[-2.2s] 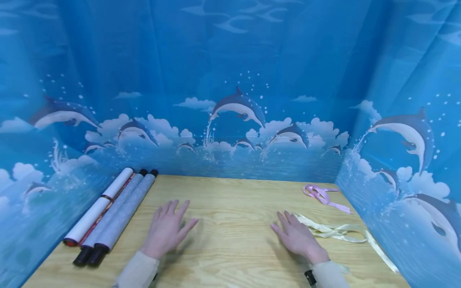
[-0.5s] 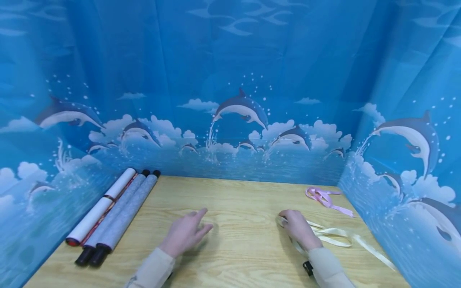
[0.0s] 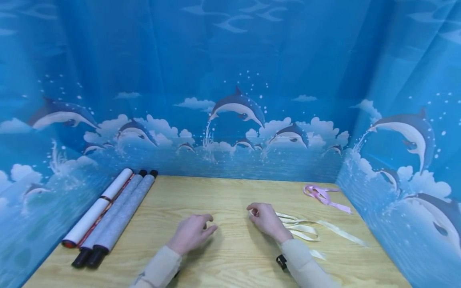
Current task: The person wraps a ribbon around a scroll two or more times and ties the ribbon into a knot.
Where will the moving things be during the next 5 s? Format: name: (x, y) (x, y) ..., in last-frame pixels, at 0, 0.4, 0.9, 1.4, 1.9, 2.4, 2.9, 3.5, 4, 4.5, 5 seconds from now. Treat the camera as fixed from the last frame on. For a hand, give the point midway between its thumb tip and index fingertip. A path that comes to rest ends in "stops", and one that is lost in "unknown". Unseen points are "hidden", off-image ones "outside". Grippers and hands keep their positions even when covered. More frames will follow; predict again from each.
cream satin ribbon: (300, 226) (286, 222) (280, 220) (253, 223) (259, 217) (251, 209) (257, 211) (249, 222) (260, 219) (259, 217) (253, 227)
left hand: (214, 226) (219, 225) (225, 229) (209, 235) (203, 232) (198, 233) (217, 225) (238, 239) (243, 227) (231, 231) (186, 215)
right hand: (248, 213) (230, 213) (245, 223) (268, 222) (269, 207) (280, 188) (284, 185) unknown

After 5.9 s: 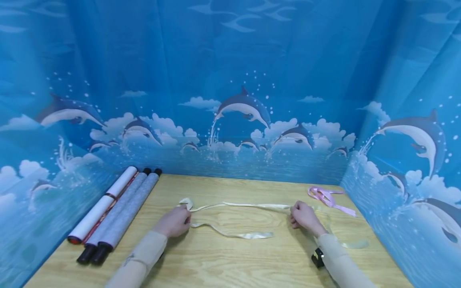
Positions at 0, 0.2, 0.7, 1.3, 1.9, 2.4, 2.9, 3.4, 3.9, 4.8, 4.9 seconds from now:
cream satin ribbon: (243, 205) (241, 211) (240, 211) (239, 216) (235, 218) (236, 219) (232, 219) (232, 218) (232, 221) stops
left hand: (185, 225) (172, 221) (175, 209) (181, 219) (169, 207) (184, 219) (161, 213) (189, 217) (182, 220) (186, 221) (186, 221)
right hand: (291, 213) (306, 212) (299, 212) (284, 221) (285, 225) (283, 226) (282, 226) (275, 226) (278, 227) (283, 228) (283, 228)

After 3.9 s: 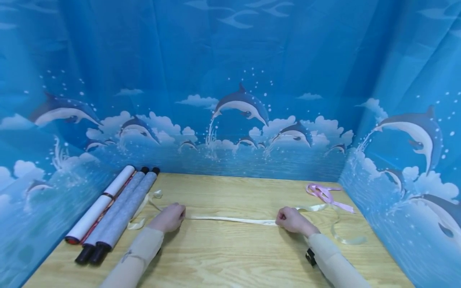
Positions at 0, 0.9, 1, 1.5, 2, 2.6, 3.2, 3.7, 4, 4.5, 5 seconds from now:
left hand: (180, 219) (184, 220) (184, 220) (187, 217) (182, 212) (163, 215) (140, 219) (121, 220) (119, 219) (118, 216) (117, 212)
right hand: (277, 224) (282, 225) (282, 225) (279, 219) (273, 209) (270, 211) stops

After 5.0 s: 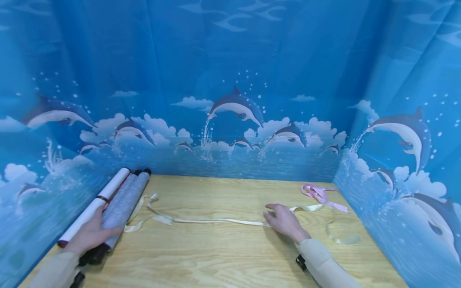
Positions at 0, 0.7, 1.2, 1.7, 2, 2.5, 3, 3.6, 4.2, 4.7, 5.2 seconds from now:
cream satin ribbon: (229, 220) (229, 220) (229, 220) (229, 220) (229, 220) (229, 220) (229, 220) (229, 220) (217, 220) (216, 213) (217, 212)
gray double-roll scroll with black ends: (121, 209) (144, 203) (182, 205) (202, 206) (213, 208) (226, 210) (232, 215) stops
left hand: (111, 215) (137, 212) (177, 216) (195, 218) (206, 220) (225, 222) (232, 225) (229, 221) (208, 221) (208, 214) (208, 212)
right hand: (264, 210) (252, 213) (241, 215) (235, 215) (228, 207) (228, 202) (234, 210) (239, 213) (250, 219) (249, 214) (249, 210)

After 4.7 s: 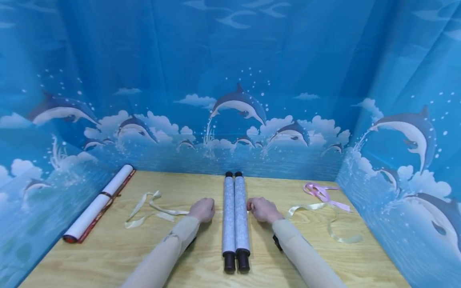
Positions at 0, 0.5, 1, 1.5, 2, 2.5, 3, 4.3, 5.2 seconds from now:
cream satin ribbon: (218, 210) (219, 210) (217, 210) (217, 207) (218, 199) (217, 184) (214, 184) (237, 196) (238, 191)
left hand: (211, 212) (210, 210) (197, 211) (205, 202) (212, 186) (210, 171) (203, 169) (222, 199) (234, 191)
right hand: (251, 211) (251, 208) (261, 213) (256, 202) (251, 186) (228, 190) (216, 197) (245, 177) (238, 181)

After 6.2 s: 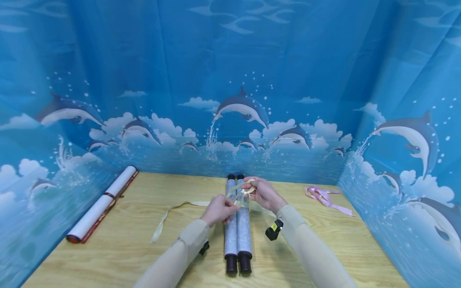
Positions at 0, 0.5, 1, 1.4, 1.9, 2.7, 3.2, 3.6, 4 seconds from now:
cream satin ribbon: (241, 194) (241, 196) (240, 196) (240, 197) (237, 197) (237, 201) (237, 202) stops
left hand: (237, 211) (233, 199) (235, 200) (237, 203) (220, 189) (208, 186) (185, 191) (169, 189) (163, 197)
right hand: (246, 180) (244, 183) (245, 183) (245, 183) (253, 182) (290, 171) (307, 172) (317, 174) (314, 189)

